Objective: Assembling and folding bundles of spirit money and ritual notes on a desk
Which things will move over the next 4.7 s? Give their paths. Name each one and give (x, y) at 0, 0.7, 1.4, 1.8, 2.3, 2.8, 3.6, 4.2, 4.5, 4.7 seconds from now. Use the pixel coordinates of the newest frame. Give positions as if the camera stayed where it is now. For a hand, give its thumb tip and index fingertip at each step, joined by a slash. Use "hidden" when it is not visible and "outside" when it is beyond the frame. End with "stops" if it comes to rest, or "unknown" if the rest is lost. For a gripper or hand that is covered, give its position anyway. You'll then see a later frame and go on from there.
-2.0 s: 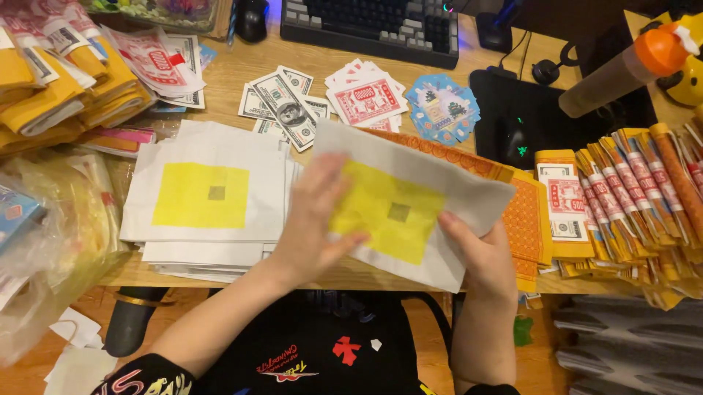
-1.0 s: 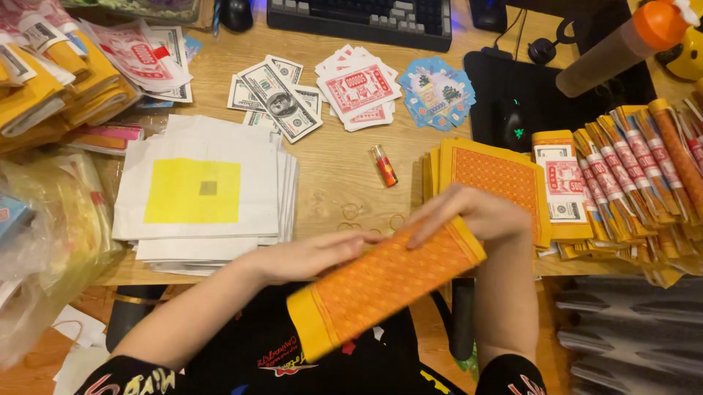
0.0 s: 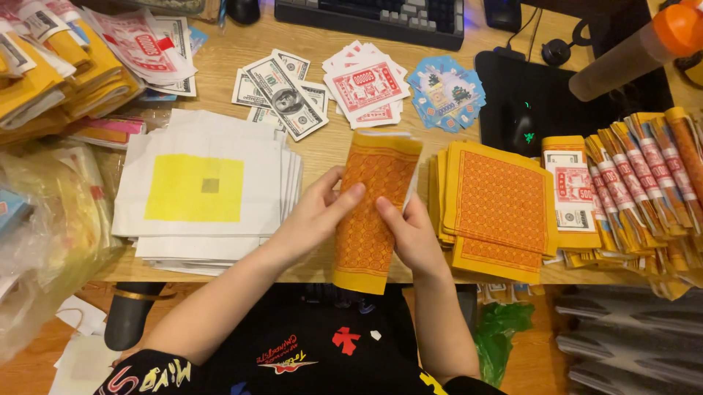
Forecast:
orange and white joss paper bundle: (375, 211) (272, 150) (151, 127) (165, 133) (182, 137) (238, 152) (299, 207) (312, 193) (312, 201) (315, 201)
imitation hundred-dollar notes: (285, 97) (285, 97) (260, 73) (264, 65) (265, 70) (276, 92) (292, 200) (316, 186) (326, 190) (335, 187)
left hand: (367, 192)/(370, 171) (277, 154)/(269, 141) (150, 121)/(149, 113) (162, 123)/(161, 109) (178, 124)/(179, 111) (240, 137)/(237, 124) (310, 176)/(317, 165) (307, 175)/(311, 154) (307, 183)/(316, 166) (315, 184)/(322, 167)
right hand: (379, 202)/(380, 172) (322, 219)/(319, 211) (277, 107)/(279, 86) (296, 96)/(281, 62) (298, 99)/(282, 53) (302, 103)/(300, 60) (315, 233)/(298, 237) (342, 207)/(309, 195) (457, 94)/(458, 90) (464, 94)/(459, 80)

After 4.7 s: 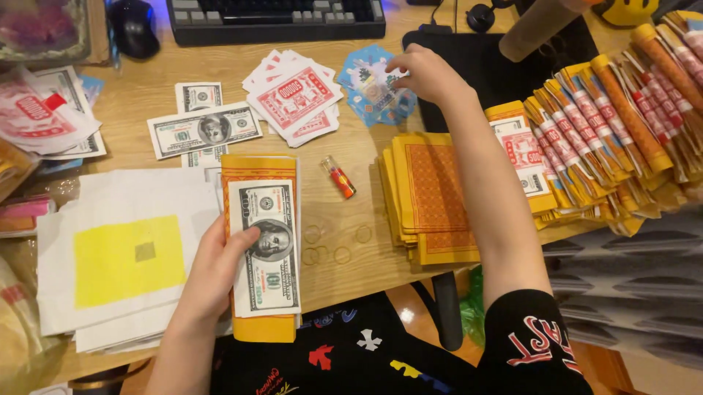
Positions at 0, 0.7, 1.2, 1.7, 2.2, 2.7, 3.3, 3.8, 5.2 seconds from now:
orange and white joss paper bundle: (261, 247) (272, 244) (263, 229) (272, 235) (266, 230) (221, 218) (223, 216) (217, 214) (267, 242)
imitation hundred-dollar notes: (265, 248) (273, 238) (267, 227) (249, 227) (266, 245) (215, 228) (212, 221) (210, 226) (255, 222)
blue ritual note: (376, 82) (372, 81) (367, 72) (300, 248) (313, 223) hidden hidden hidden hidden
red and white ritual note: (295, 97) (295, 97) (295, 97) (295, 97) (295, 97) (295, 97) (274, 80) (301, 177) (284, 250)
left hand: (255, 230)/(261, 207) (265, 224)/(273, 203) (255, 215)/(252, 185) (262, 228)/(272, 197) (256, 233)/(248, 198) (210, 217)/(207, 185) (202, 206)/(205, 179) (200, 215)/(198, 188) (271, 235)/(254, 208)
right hand: (397, 88)/(389, 74) (384, 91)/(387, 71) (390, 71)/(394, 71) (300, 237)/(292, 172) (323, 230)/(304, 210) (296, 110)/(290, 99) (298, 96)/(279, 67) (294, 208)/(288, 195) (295, 240)/(291, 217)

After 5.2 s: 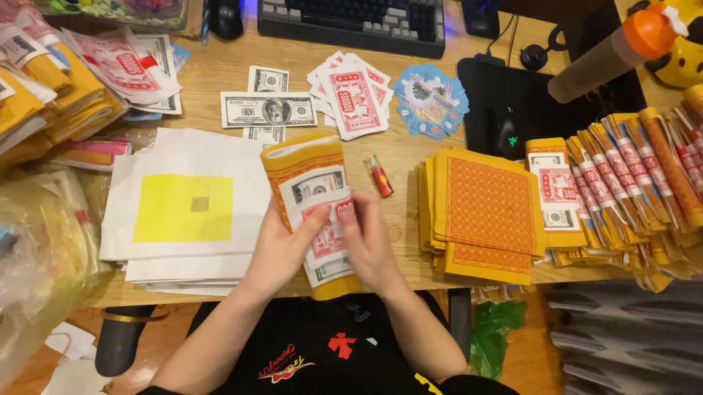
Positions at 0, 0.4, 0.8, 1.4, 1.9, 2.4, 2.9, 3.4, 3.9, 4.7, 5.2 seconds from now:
orange and white joss paper bundle: (319, 215) (351, 221) (333, 215) (340, 225) (354, 231) (349, 234) (336, 206) (362, 180) (348, 175) (391, 185) (357, 171)
imitation hundred-dollar notes: (317, 192) (356, 199) (337, 181) (344, 189) (358, 194) (353, 192) (339, 179) (359, 183) (379, 177) (407, 169) (366, 143)
red and white ritual note: (332, 226) (360, 227) (344, 225) (348, 233) (359, 238) (355, 238) (345, 220) (374, 207) (368, 169) (386, 206) (363, 188)
rubber band: hidden hidden hidden (379, 219) (382, 220) (385, 220) (388, 220) (368, 222) (368, 228) hidden hidden
left hand: (326, 209)/(312, 184) (353, 224)/(341, 203) (336, 211)/(333, 187) (343, 217)/(349, 208) (353, 225)/(359, 216) (353, 225)/(359, 210) (340, 207)/(336, 184) (361, 222)/(342, 213) (363, 252)/(381, 236) (333, 186)/(328, 145) (348, 149)/(361, 153)
right hand: (345, 218)/(343, 198) (366, 226)/(362, 211) (389, 239)/(394, 225) (376, 221)/(374, 222) (362, 227)/(359, 200) (377, 219)/(357, 220) (387, 224)/(388, 188) (384, 204)/(394, 199) (372, 193)/(372, 189) (408, 195)/(422, 182) (377, 197)/(377, 175)

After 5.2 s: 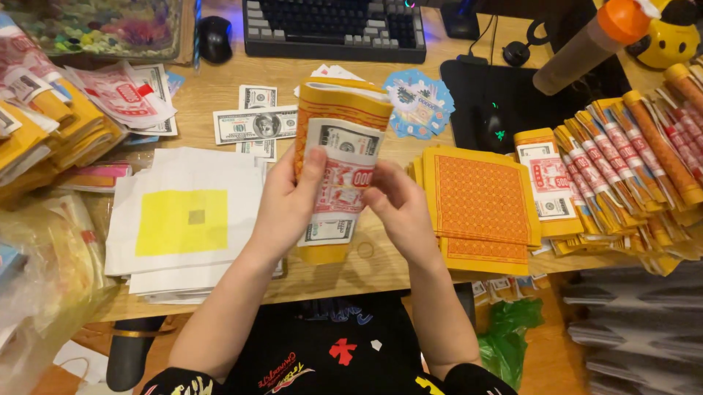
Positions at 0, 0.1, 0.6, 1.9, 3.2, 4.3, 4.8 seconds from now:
orange and white joss paper bundle: (338, 170) (352, 174) (329, 154) (565, 180) stops
imitation hundred-dollar notes: (345, 143) (356, 142) (319, 134) (563, 148) stops
red and white ritual note: (344, 185) (355, 188) (345, 178) (569, 174) stops
orange patterned joss paper sheets: (481, 196) (481, 196) (481, 196) (481, 196) (481, 174) (348, 156) (410, 144)
white joss sheets with yellow square: (182, 222) (182, 222) (182, 222) (182, 222) (185, 212) (329, 126) (358, 200)
left hand: (320, 146)/(336, 151) (337, 158)/(351, 160) (314, 153)/(326, 136) (155, 220)/(144, 199) (172, 259)/(216, 198) (341, 194)/(329, 138) (318, 174)/(272, 120)
right hand: (357, 192)/(355, 172) (366, 168)/(364, 161) (352, 216)/(352, 195) (494, 246)/(477, 205) (511, 212)/(502, 189) (356, 216)/(360, 171) (415, 189)/(434, 165)

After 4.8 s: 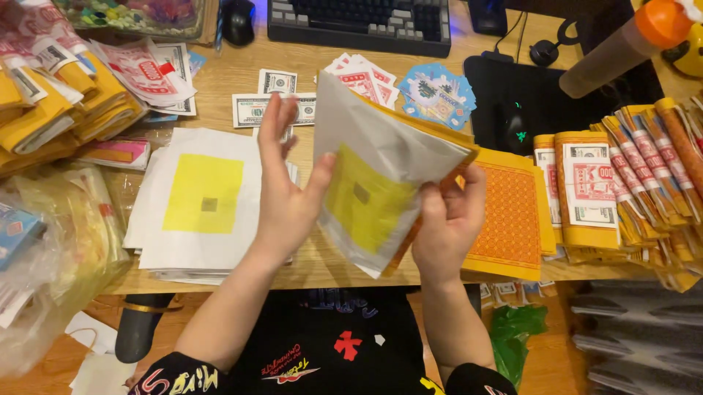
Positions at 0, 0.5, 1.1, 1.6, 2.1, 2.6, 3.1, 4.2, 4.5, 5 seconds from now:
orange patterned joss paper sheets: (428, 137) (404, 139) (413, 101) (403, 230) (383, 212) (409, 196) (405, 192) (397, 167) (377, 170) (351, 187)
white joss sheets with yellow square: (371, 192) (371, 188) (398, 170) hidden hidden hidden hidden hidden hidden hidden
imitation hundred-dollar notes: (261, 110) (261, 110) (261, 110) (261, 110) (261, 110) (261, 110) (287, 107) (397, 168) (382, 170) (357, 172)
left hand: (334, 162)/(290, 104) (343, 175)/(343, 144) (338, 165)/(340, 151) (296, 217)/(328, 207) (380, 210)/(377, 174) (324, 139)/(329, 121) (280, 130)/(266, 91) (381, 171)/(377, 166) (373, 181)/(366, 157) (347, 192)/(352, 179)
right hand: (430, 183)/(451, 161) (474, 218)/(454, 167) (461, 162)/(472, 145) (463, 203)/(452, 207) (460, 157)/(401, 143) (415, 173)/(405, 159) (410, 171)/(395, 160) (404, 143)/(403, 124) (381, 152)/(382, 134) (432, 99)/(441, 85)

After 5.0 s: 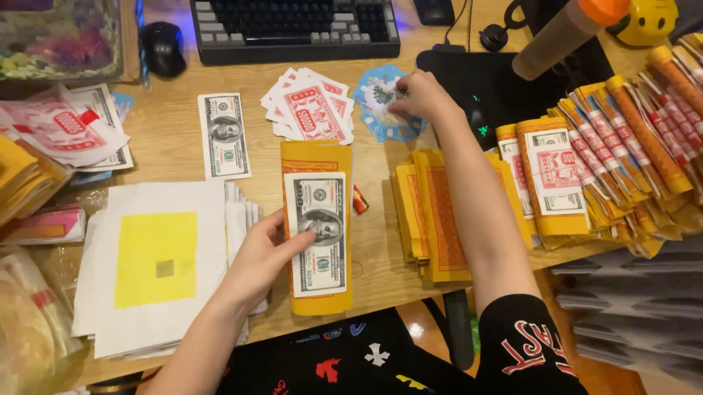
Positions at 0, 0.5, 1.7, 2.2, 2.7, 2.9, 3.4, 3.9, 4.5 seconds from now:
orange patterned joss paper sheets: (319, 226) (322, 231) (310, 222) (209, 210) (206, 212) (206, 213) (224, 215) (270, 226) (254, 228)
imitation hundred-dollar notes: (317, 233) (313, 225) (305, 283) (198, 252) (167, 239) (165, 238) (171, 241) (219, 280) (216, 260)
blue ritual note: (387, 97) (376, 84) (344, 236) (212, 187) (197, 179) (193, 173) hidden hidden (259, 171)
red and white ritual note: (313, 112) (313, 112) (313, 112) (310, 119) (307, 113) (306, 92) (310, 126) (313, 232) (280, 229)
left hand: (314, 235)/(317, 217) (315, 238)/(320, 222) (306, 237)/(306, 202) (213, 237)/(206, 205) (206, 231)/(202, 201) (206, 229)/(201, 200) (219, 219)/(214, 190) (251, 224)/(260, 191) (241, 217)/(255, 197)
right hand: (390, 107)/(398, 90) (390, 94)/(397, 93) (361, 220)/(338, 196) (317, 110)/(325, 106) (299, 118)/(318, 101) (312, 92)/(315, 91) (310, 122)/(312, 121) (302, 231)/(295, 198) (290, 323)/(267, 228)

